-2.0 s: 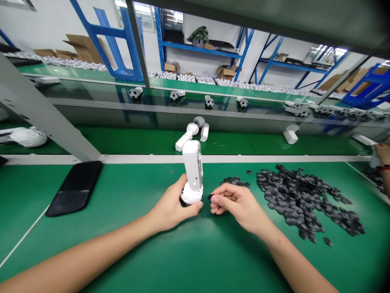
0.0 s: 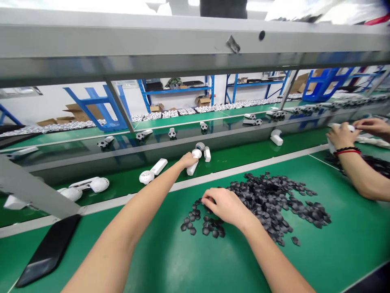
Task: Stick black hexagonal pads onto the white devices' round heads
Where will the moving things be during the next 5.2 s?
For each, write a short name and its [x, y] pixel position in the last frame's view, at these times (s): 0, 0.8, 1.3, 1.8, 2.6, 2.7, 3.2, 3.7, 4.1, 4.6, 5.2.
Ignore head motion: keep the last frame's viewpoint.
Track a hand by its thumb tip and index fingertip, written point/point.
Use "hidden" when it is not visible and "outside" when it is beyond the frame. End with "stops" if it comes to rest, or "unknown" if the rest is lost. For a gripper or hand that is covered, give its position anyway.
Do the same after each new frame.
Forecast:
white handheld device with round head: [194, 161] [179, 227] [187, 237] [190, 237] [191, 236] [193, 237] [193, 240] [192, 238] [193, 239] [193, 241] [192, 246]
black hexagonal pad: hidden hidden hidden hidden hidden [197, 208] [174, 224] [173, 224] [175, 224] stops
left hand: [199, 158]/[196, 156] [178, 226]/[186, 216] [174, 227]/[176, 219] [172, 226]/[176, 208] [171, 220]/[174, 211] [171, 218]/[173, 211] [168, 210]/[176, 209] [167, 209]/[175, 208] [168, 211]/[176, 210] [177, 226]/[174, 213] [180, 232]/[178, 214]
right hand: [206, 199]/[205, 203] [201, 207]/[200, 210] [207, 217]/[207, 220] [207, 218]/[208, 219] [199, 206]/[201, 213] [194, 206]/[196, 213] [179, 223]/[177, 226] [179, 223]/[173, 225] [176, 225]/[179, 229] [179, 222]/[184, 229] [175, 225]/[176, 205]

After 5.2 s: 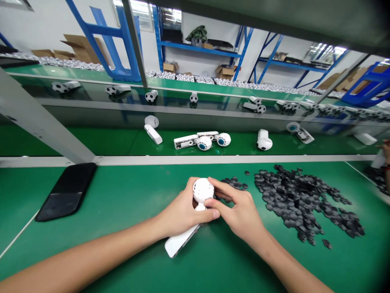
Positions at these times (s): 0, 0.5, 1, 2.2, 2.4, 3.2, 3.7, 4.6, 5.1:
white handheld device with round head: [194, 213] [193, 216] [191, 212] [192, 210] [200, 198] [202, 200] [200, 201] [190, 180] [190, 182]
left hand: [219, 210]/[209, 188] [216, 211]/[209, 186] [211, 204]/[205, 182] [210, 203]/[203, 175] [211, 213]/[206, 177] [216, 221]/[210, 181] [217, 217]/[210, 183] [197, 198]/[194, 171] [197, 201]/[195, 175]
right hand: [208, 200]/[207, 179] [227, 185]/[220, 187] [230, 200]/[231, 198] [221, 200]/[221, 202] [217, 205]/[218, 207] [211, 211]/[221, 212] [227, 199]/[221, 205] [237, 216]/[235, 212] [230, 208]/[230, 204]

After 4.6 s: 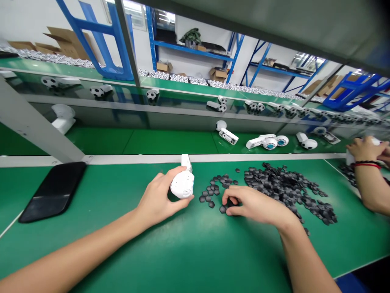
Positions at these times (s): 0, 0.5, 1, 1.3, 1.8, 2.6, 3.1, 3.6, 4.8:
black hexagonal pad: hidden hidden [204, 198] [197, 199] [195, 201] hidden hidden hidden hidden
left hand: [190, 195]/[186, 169] [190, 197]/[188, 173] [191, 202]/[192, 176] [198, 213]/[194, 177] [201, 208]/[192, 179] [191, 195]/[189, 176] [194, 213]/[199, 187] [201, 212]/[201, 196] [193, 199]/[192, 184]
right hand: [228, 211]/[226, 207] [221, 204]/[221, 200] [209, 196]/[212, 203] [196, 204]/[200, 206] [195, 200]/[201, 207] [223, 182]/[223, 186] [192, 202]/[199, 208] [191, 205]/[199, 210] [206, 192]/[204, 192]

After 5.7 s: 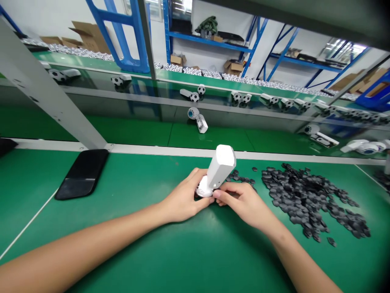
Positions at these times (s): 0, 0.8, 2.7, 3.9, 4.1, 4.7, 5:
white handheld device with round head: [216, 173] [219, 174] [251, 126] stops
white handheld device with round head: [198, 119] [198, 119] [259, 122] [213, 206] stops
left hand: [212, 199]/[217, 179] [213, 199]/[218, 184] [260, 117]/[255, 120] [223, 203]/[217, 189] [222, 201]/[217, 185] [224, 202]/[218, 187] [225, 201]/[219, 186]
right hand: [214, 193]/[216, 204] [209, 193]/[216, 202] [278, 154]/[279, 143] [244, 174]/[239, 178] [249, 171]/[246, 176] [241, 180]/[238, 182] [243, 179]/[241, 183]

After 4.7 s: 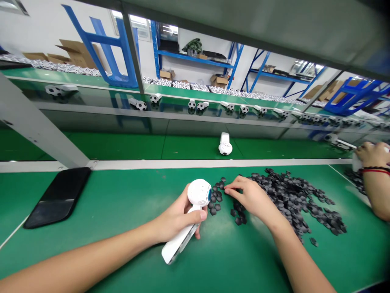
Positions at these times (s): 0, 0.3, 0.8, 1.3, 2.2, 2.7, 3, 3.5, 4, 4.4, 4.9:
white handheld device with round head: [190, 219] [190, 219] [184, 224] [184, 221] [186, 223] [182, 222] [180, 214] [181, 209] [192, 194] [197, 199] [197, 202]
black hexagonal pad: hidden hidden [225, 187] [200, 203] [201, 203] [194, 197] [190, 193] [187, 190] hidden hidden hidden
black hexagonal pad: hidden hidden hidden hidden hidden hidden hidden [213, 194] [207, 202] [205, 202] [203, 208]
left hand: [208, 214]/[204, 199] [209, 212]/[204, 197] [205, 200]/[199, 190] [202, 194]/[198, 184] [210, 211]/[200, 187] [206, 200]/[200, 192] [192, 182]/[193, 184] [201, 193]/[195, 176] [196, 204]/[199, 175] [214, 215]/[204, 182] [211, 217]/[207, 186]
right hand: [228, 189]/[225, 191] [229, 187]/[228, 192] [226, 186]/[226, 193] [200, 205]/[203, 208] [204, 204]/[207, 210] [233, 182]/[230, 184] [229, 185]/[230, 186] [214, 195]/[212, 194] [208, 205]/[210, 210] [202, 205]/[209, 212] [201, 207]/[208, 218]

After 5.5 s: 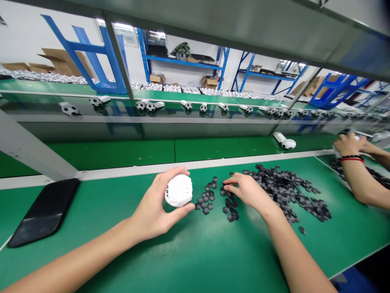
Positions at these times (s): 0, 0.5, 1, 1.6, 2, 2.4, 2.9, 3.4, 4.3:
white handheld device with round head: [179, 191] [177, 195] [183, 192] [183, 193] [174, 188] [175, 190] [181, 186] [182, 188] [174, 180]
black hexagonal pad: hidden [211, 186] [192, 208] [191, 209] hidden hidden hidden hidden hidden
left hand: [191, 203]/[186, 171] [188, 212]/[184, 184] [194, 222]/[187, 184] [195, 216]/[189, 188] [183, 199]/[182, 185] [185, 203]/[183, 186] [188, 218]/[194, 197] [197, 220]/[194, 202] [182, 197]/[171, 168]
right hand: [227, 186]/[224, 185] [212, 184]/[212, 189] [191, 211]/[195, 213] [189, 210]/[196, 215] [226, 184]/[225, 185] [220, 185]/[220, 185] [191, 212]/[196, 215] [187, 213]/[199, 219] [229, 195]/[227, 195]

